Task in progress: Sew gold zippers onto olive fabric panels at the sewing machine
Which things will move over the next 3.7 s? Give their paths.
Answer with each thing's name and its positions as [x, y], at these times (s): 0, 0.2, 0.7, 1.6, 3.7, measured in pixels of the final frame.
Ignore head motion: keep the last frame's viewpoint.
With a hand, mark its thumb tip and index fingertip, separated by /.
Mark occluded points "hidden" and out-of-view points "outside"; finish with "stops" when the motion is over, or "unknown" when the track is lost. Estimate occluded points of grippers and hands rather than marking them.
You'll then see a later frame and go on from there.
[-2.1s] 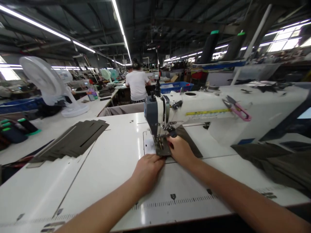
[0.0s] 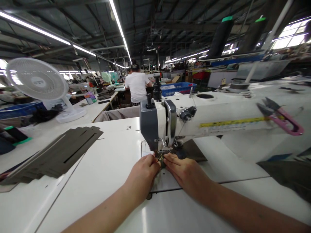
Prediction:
olive fabric panel with gold zipper: [187, 151] [187, 151] [187, 150] [186, 153] [202, 187]
left hand: [159, 166]/[161, 169] [159, 166]/[161, 168] [158, 164]/[160, 168] [180, 194]/[179, 175] [159, 172]/[164, 168]
right hand: [168, 163]/[162, 164] [167, 164]/[162, 164] [168, 163]/[163, 165] [199, 167]/[197, 171] unknown

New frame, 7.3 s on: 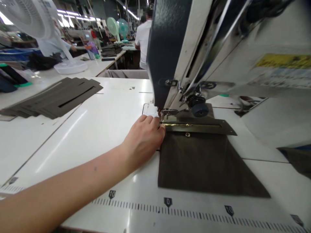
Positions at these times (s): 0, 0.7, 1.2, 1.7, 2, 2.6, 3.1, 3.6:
olive fabric panel with gold zipper: [197, 152] [198, 151] [200, 145] [199, 142] [203, 144] [199, 141] stops
left hand: [160, 131]/[160, 129] [159, 132]/[159, 131] [153, 126]/[156, 128] [154, 131]/[157, 131] [156, 130]/[157, 132] [156, 129]/[156, 130] [155, 126]/[156, 129] [155, 124]/[155, 128]

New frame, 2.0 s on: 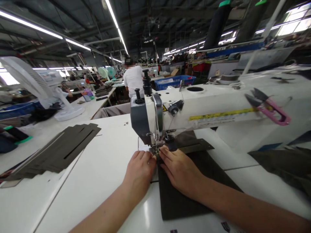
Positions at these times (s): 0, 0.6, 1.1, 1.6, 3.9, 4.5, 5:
olive fabric panel with gold zipper: [192, 167] [189, 164] [189, 165] [187, 164] [167, 200] [178, 222] [187, 171]
left hand: [153, 162]/[155, 163] [153, 161]/[154, 162] [152, 159]/[153, 160] [151, 157]/[153, 160] [162, 184]/[164, 183] [164, 173]/[169, 171] [154, 158]/[155, 162]

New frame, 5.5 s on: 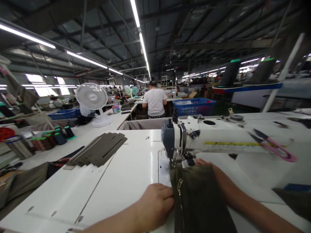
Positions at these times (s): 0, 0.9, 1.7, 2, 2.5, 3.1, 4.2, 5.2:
olive fabric panel with gold zipper: [199, 195] [209, 204] [206, 212] [203, 209] [202, 200] [204, 194] [199, 176] [197, 178]
left hand: [173, 207]/[174, 214] [176, 190]/[180, 189] [173, 183]/[180, 181] [174, 184]/[181, 182] [174, 181]/[180, 181] [174, 195]/[182, 193] [174, 177]/[180, 176] [169, 180]/[178, 174]
right hand: [196, 173]/[191, 163] [210, 161]/[213, 165] [182, 181]/[177, 171] [183, 182]/[178, 172] [182, 178]/[178, 174] [192, 225]/[179, 203] [185, 195]/[177, 186] [182, 161]/[181, 164]

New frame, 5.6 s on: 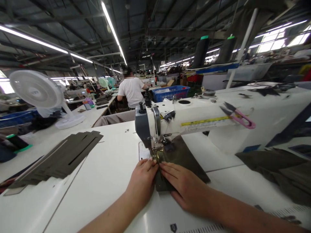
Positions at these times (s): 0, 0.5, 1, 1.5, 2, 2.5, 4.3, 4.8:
olive fabric panel with gold zipper: [177, 161] [176, 154] [175, 156] [177, 150] [176, 150] [176, 147] [183, 163] [182, 166]
left hand: [154, 173]/[162, 167] [150, 170]/[160, 163] [155, 171]/[159, 171] [155, 161]/[156, 163] [154, 164]/[158, 163] [155, 159]/[156, 160] [156, 158]/[162, 171] [200, 197]/[206, 184]
right hand: [172, 191]/[159, 172] [165, 177]/[156, 163] [165, 174]/[158, 169] [162, 162]/[156, 159] [164, 161]/[157, 159] [161, 156]/[157, 159] unknown

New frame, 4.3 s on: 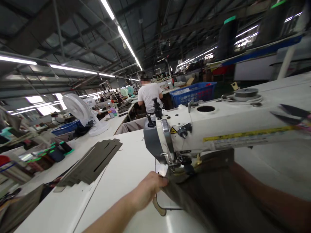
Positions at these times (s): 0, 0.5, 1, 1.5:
olive fabric panel with gold zipper: [211, 191] [211, 192] [221, 207] [215, 194]
left hand: [172, 179]/[182, 196] outside/[257, 231] [175, 198]/[183, 191] [172, 181]/[176, 183]

